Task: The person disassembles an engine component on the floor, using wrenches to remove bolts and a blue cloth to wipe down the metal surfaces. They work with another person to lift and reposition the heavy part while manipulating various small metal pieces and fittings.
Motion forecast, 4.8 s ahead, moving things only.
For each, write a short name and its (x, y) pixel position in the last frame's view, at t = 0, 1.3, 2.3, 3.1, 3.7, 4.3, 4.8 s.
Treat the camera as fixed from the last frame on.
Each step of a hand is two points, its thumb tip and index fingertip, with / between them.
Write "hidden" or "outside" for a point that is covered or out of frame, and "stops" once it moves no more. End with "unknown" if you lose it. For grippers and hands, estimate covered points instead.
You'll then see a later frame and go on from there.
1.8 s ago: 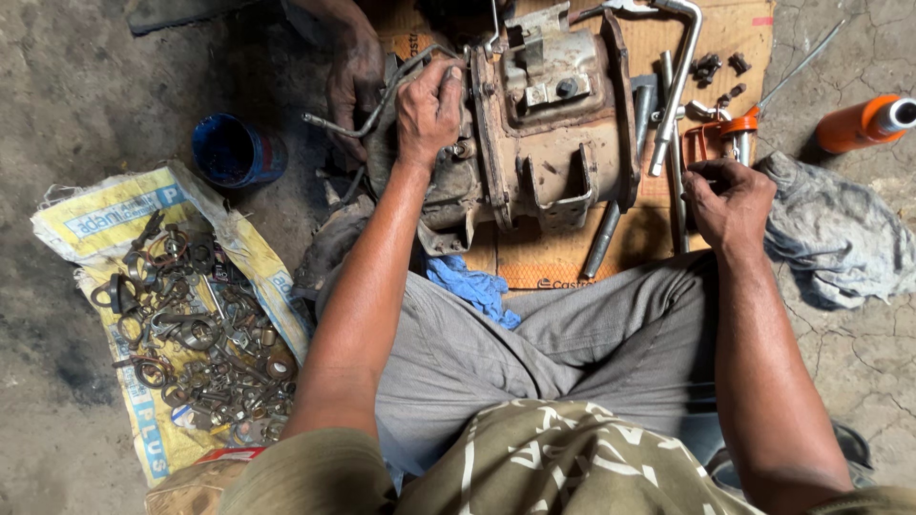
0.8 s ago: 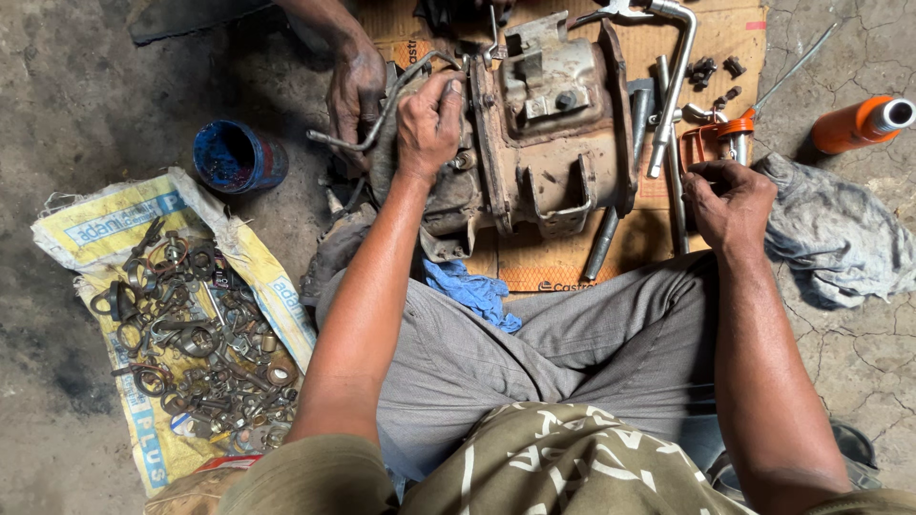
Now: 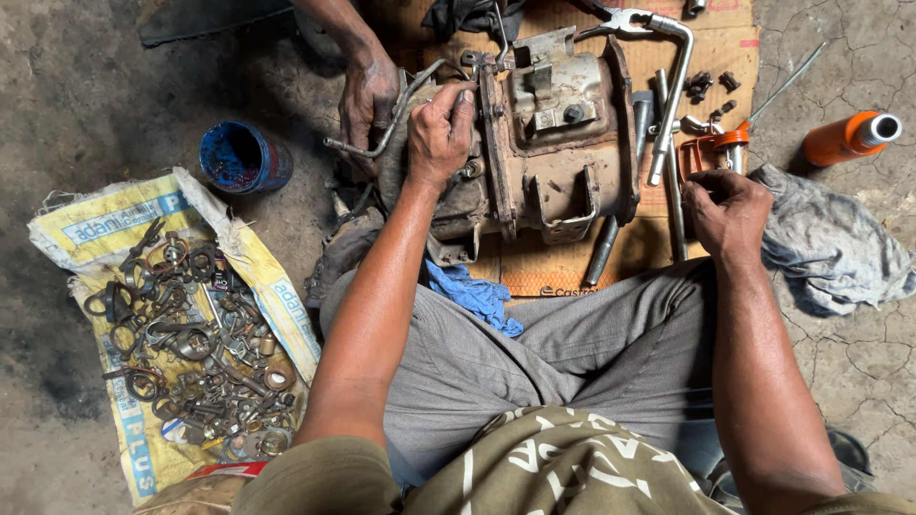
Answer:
right hand: (692, 185)/(697, 178) (692, 185)/(696, 177) (676, 187)/(683, 178) (629, 183)/(638, 195) stops

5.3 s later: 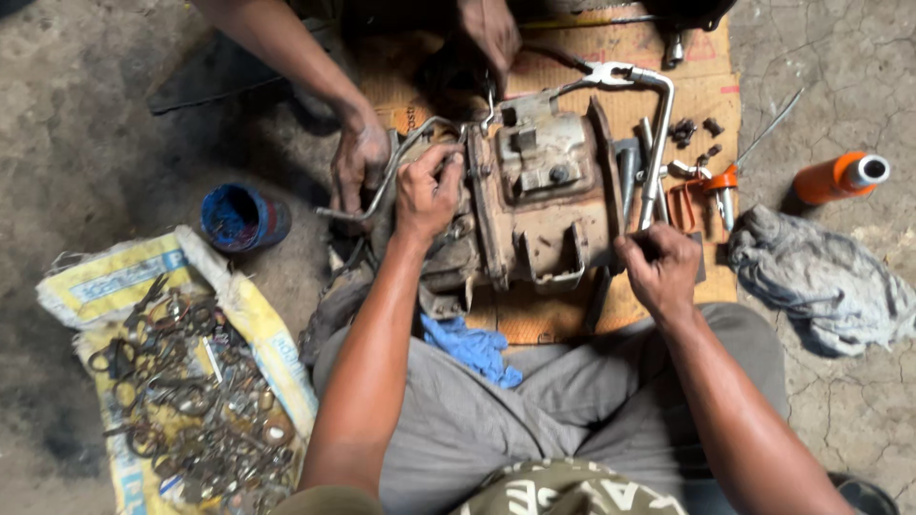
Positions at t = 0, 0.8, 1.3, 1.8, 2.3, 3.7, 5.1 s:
rusty catalytic converter assembly: (501, 203) (508, 208) (511, 210) (512, 209) (489, 236) (483, 227) (509, 341)
small steel spanner: (461, 137) (454, 147) (460, 145) (463, 138) hidden hidden (193, 419)
left hand: (455, 160)/(459, 148) (449, 177)/(452, 165) (456, 167)/(451, 145) (461, 165)/(463, 149) (428, 165)/(432, 153) (318, 343)/(323, 319) (219, 440)/(238, 440)
right hand: (621, 239)/(634, 241) (595, 130)/(591, 117) (597, 136)/(594, 127) (604, 140)/(600, 129) (627, 181)/(637, 159) (612, 281)/(628, 271) (699, 306)/(707, 322)

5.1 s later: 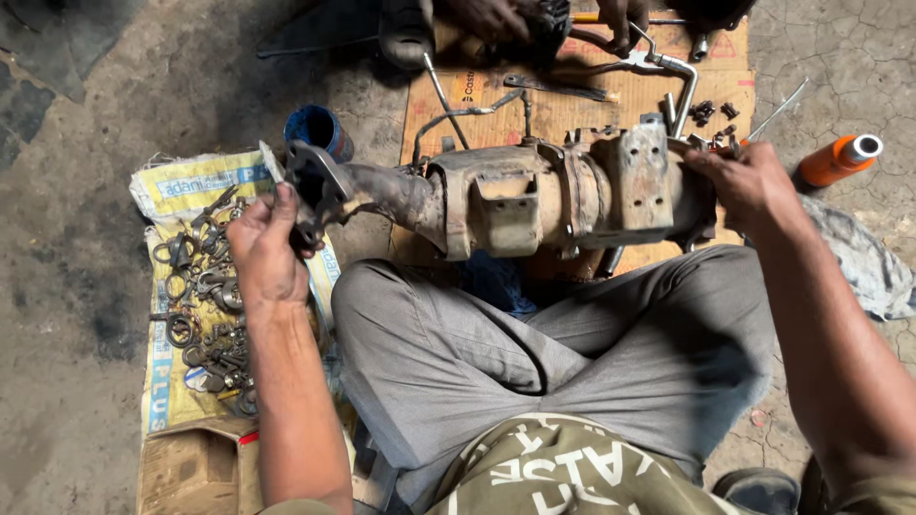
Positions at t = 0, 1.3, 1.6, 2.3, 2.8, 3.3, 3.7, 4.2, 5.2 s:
rusty catalytic converter assembly: (530, 193) (478, 95) (484, 80) (499, 78) (481, 75) (481, 91) (474, 90) (475, 69) (473, 94)
small steel spanner: (272, 164) hidden hidden hidden hidden hidden hidden hidden (276, 130)
steel combination wrench: hidden hidden hidden hidden hidden (498, 163) (496, 159) (514, 104) (560, 118)
left hand: (287, 191)/(299, 206) (247, 24)/(265, 50) outside/(261, 23) (269, 4)/(256, 53) (241, 27)/(235, 76) (249, 51)/(247, 100) (249, 64)/(250, 95) (251, 61)/(247, 109) (283, 121)/(268, 136)

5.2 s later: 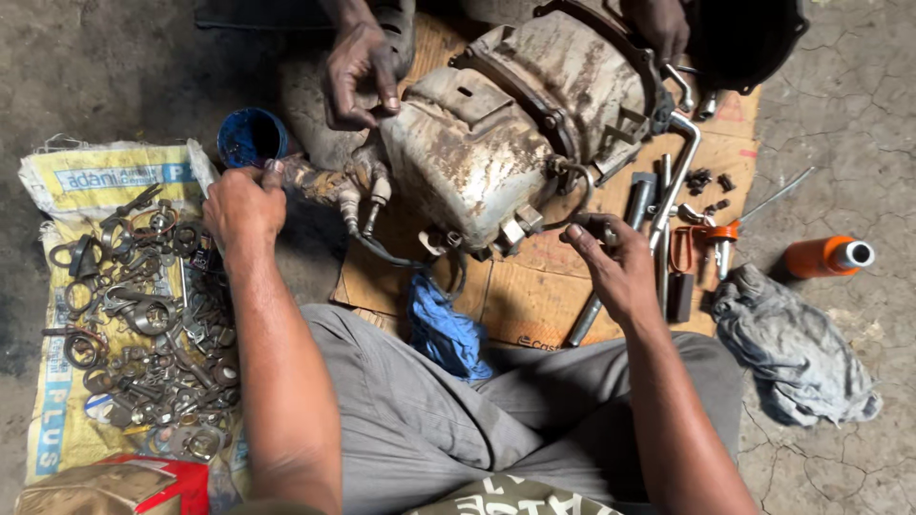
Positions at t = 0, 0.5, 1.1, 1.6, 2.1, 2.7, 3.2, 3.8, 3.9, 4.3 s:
rusty catalytic converter assembly: (501, 136) (491, 146) (491, 146) (491, 146) (491, 146) (477, 149) (475, 147) (475, 146) stops
small steel spanner: (269, 172) (288, 180) (423, 261) hidden hidden (403, 255) (418, 254) stops
steel combination wrench: (604, 236) (649, 225) (670, 220) (663, 238) (646, 248) (684, 193) (524, 93) (563, 138) (560, 136) (628, 195)
left hand: (279, 166)/(259, 175) (359, 150)/(347, 133) (429, 270)/(417, 252) (440, 245)/(426, 247) (472, 303)/(445, 270) (421, 248)/(402, 235) (427, 244)/(429, 256) (422, 241)/(430, 244) (421, 240)/(430, 244) (418, 231)/(432, 245)
right hand: (574, 227)/(574, 220) (638, 219)/(624, 221) (659, 218)/(654, 210) (689, 230)/(675, 224) (677, 239)/(663, 233) (725, 189)/(700, 173) (533, 98)/(526, 84) (585, 138)/(581, 125) (582, 133)/(582, 117) (626, 181)/(626, 170)

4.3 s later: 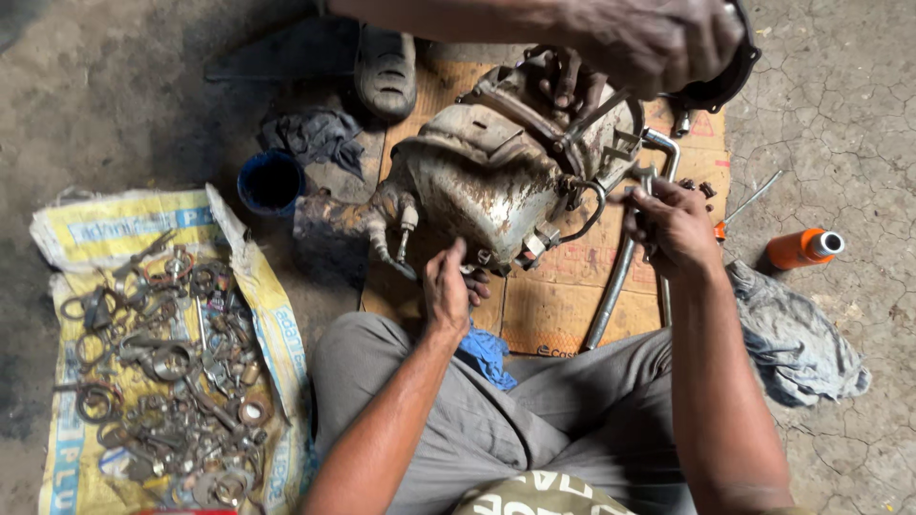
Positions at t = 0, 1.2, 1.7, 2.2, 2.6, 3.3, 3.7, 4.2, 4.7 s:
steel combination wrench: (647, 197) (592, 160) (586, 164) (581, 160) (581, 157) (582, 156) stops
left hand: (458, 245)/(469, 258) (459, 244)/(480, 273) (460, 246)/(477, 271) (465, 247)/(481, 270) (466, 247)/(481, 273) (462, 242)/(491, 278) (457, 241)/(490, 276) (460, 242)/(490, 277) (468, 246)/(482, 266)
right hand: (645, 184)/(641, 177) (598, 163)/(595, 160) (593, 165)/(614, 181) (583, 162)/(601, 178) (589, 163)/(599, 170) (588, 161)/(600, 174) (591, 161)/(599, 169) (590, 163)/(598, 166) (591, 161)/(599, 159)

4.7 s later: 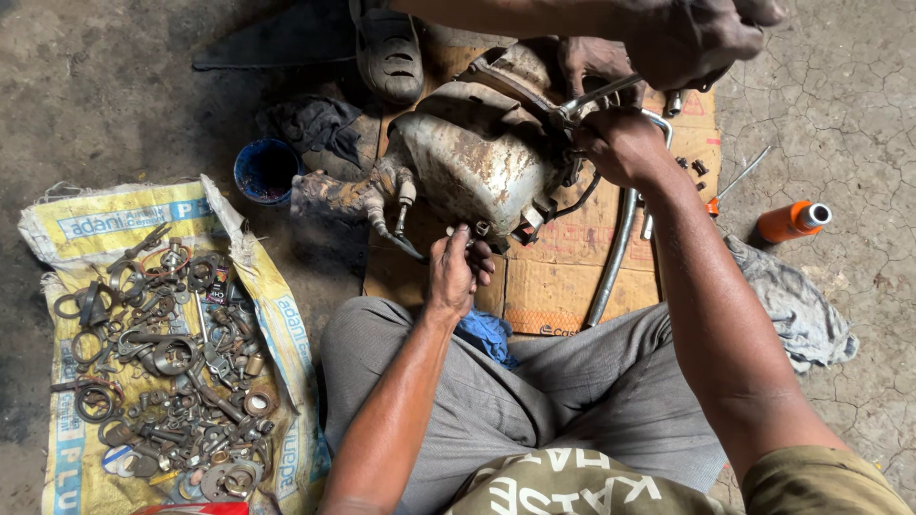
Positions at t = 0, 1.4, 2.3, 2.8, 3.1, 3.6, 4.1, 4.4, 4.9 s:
right hand: (579, 137)/(587, 135) (575, 137)/(593, 144) stops

